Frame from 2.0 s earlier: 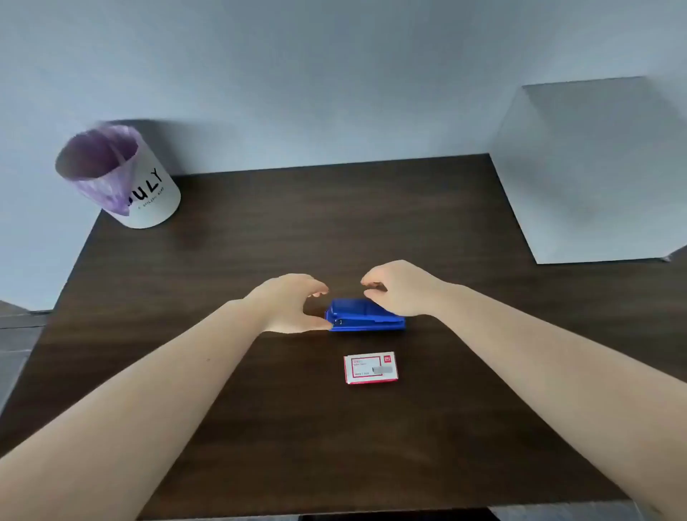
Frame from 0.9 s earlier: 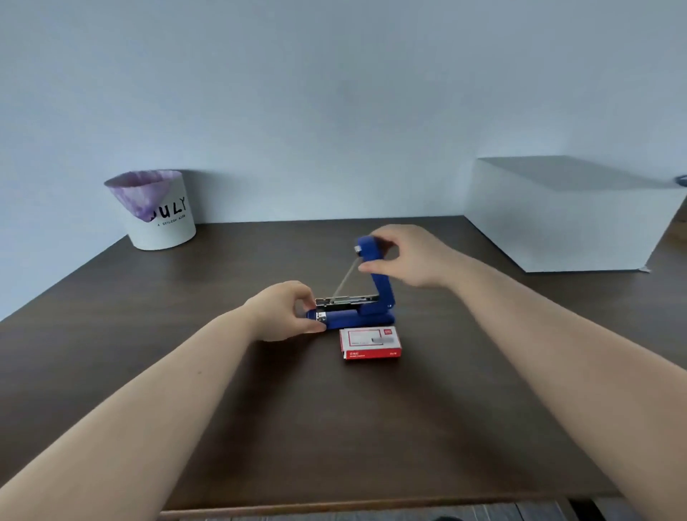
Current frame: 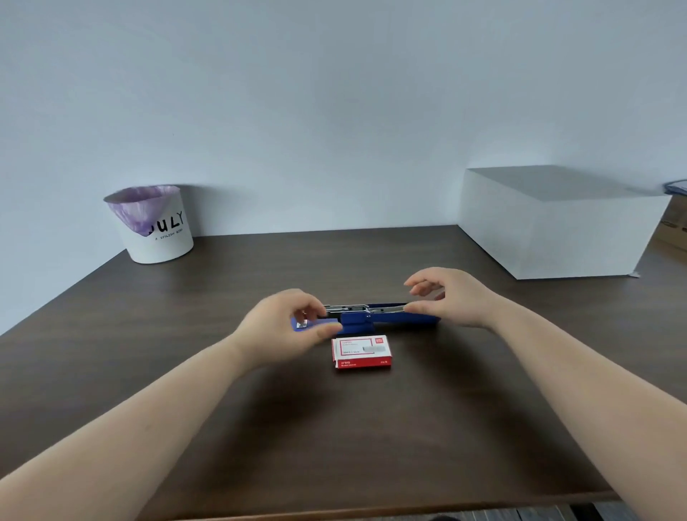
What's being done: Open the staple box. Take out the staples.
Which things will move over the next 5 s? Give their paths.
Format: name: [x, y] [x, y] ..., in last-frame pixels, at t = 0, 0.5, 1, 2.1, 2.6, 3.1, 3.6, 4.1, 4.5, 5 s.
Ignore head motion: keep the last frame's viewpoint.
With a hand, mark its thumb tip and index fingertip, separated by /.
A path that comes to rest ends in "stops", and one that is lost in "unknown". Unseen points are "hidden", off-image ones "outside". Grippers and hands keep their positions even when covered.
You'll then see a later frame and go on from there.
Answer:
red and white staple box: [362, 351] [360, 330] [355, 320] [353, 314] [340, 321] [344, 334] [335, 328] [332, 319] [334, 320] [341, 326]
silver strip of staples: hidden hidden hidden hidden [377, 332] [375, 347] [407, 309] [411, 326] [401, 335] hidden
left hand: [343, 328]/[328, 316] [356, 350]/[355, 318] [347, 339]/[349, 311] [345, 321]/[346, 287] [328, 333]/[328, 304] [331, 345]/[332, 315] [323, 342]/[322, 315] [320, 334]/[319, 308] [325, 335]/[322, 307] [330, 343]/[329, 313]
right hand: [404, 309]/[405, 287] [386, 314]/[384, 315] [386, 316]/[371, 303] [390, 328]/[380, 325] [390, 320]/[383, 314] [375, 341]/[372, 340] [413, 307]/[407, 306] [395, 317]/[387, 319] [375, 310]/[374, 336] [365, 323]/[370, 346]

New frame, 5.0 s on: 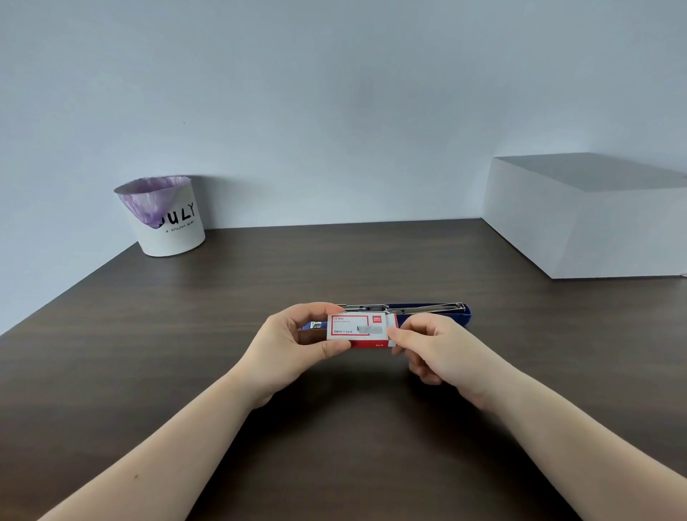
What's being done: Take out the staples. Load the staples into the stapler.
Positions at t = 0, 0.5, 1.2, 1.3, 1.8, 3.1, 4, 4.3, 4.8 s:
blue stapler: [386, 310] [386, 310] [386, 310] [386, 310] [386, 310] [335, 316] [332, 316] stops
red and white staple box: [359, 329] [359, 331] [363, 365] stops
silver strip of staples: hidden hidden hidden hidden [395, 296] [335, 308] [335, 307] [335, 307] [329, 308]
left hand: [347, 348]/[346, 314] [346, 351]/[347, 318] [353, 388]/[353, 343] [355, 385]/[352, 341] [308, 314]/[312, 309] [308, 314]/[320, 308] [309, 320]/[319, 313] stops
right hand: [386, 326]/[391, 352] [390, 328]/[394, 356] [383, 322]/[382, 325] [385, 326]/[384, 327] [399, 296]/[393, 287] [351, 305]/[342, 303] [360, 297]/[353, 300] [357, 308]/[353, 320] [345, 308]/[339, 316]

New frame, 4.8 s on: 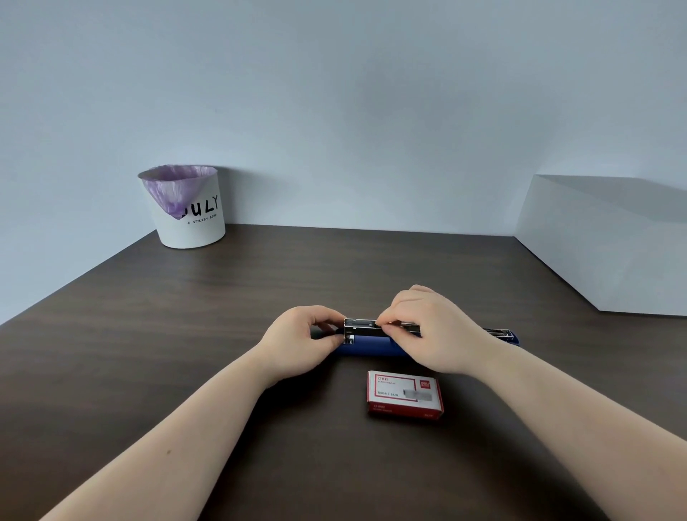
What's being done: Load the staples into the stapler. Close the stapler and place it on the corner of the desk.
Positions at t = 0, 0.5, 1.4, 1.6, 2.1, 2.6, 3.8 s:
blue stapler: [380, 341] [398, 339] [384, 332] [380, 331] [393, 309] [449, 265] [512, 235]
left hand: [342, 338]/[354, 327] [351, 350]/[350, 327] [350, 347]/[348, 325] [350, 347]/[352, 324] [330, 296]/[332, 297] [409, 255]/[401, 267] [458, 245]/[449, 255]
right hand: [384, 325]/[376, 333] [445, 350]/[453, 338] [372, 315]/[354, 283] [377, 331]/[371, 316] [405, 313]/[410, 304] [458, 265]/[469, 266] [529, 231]/[531, 230]

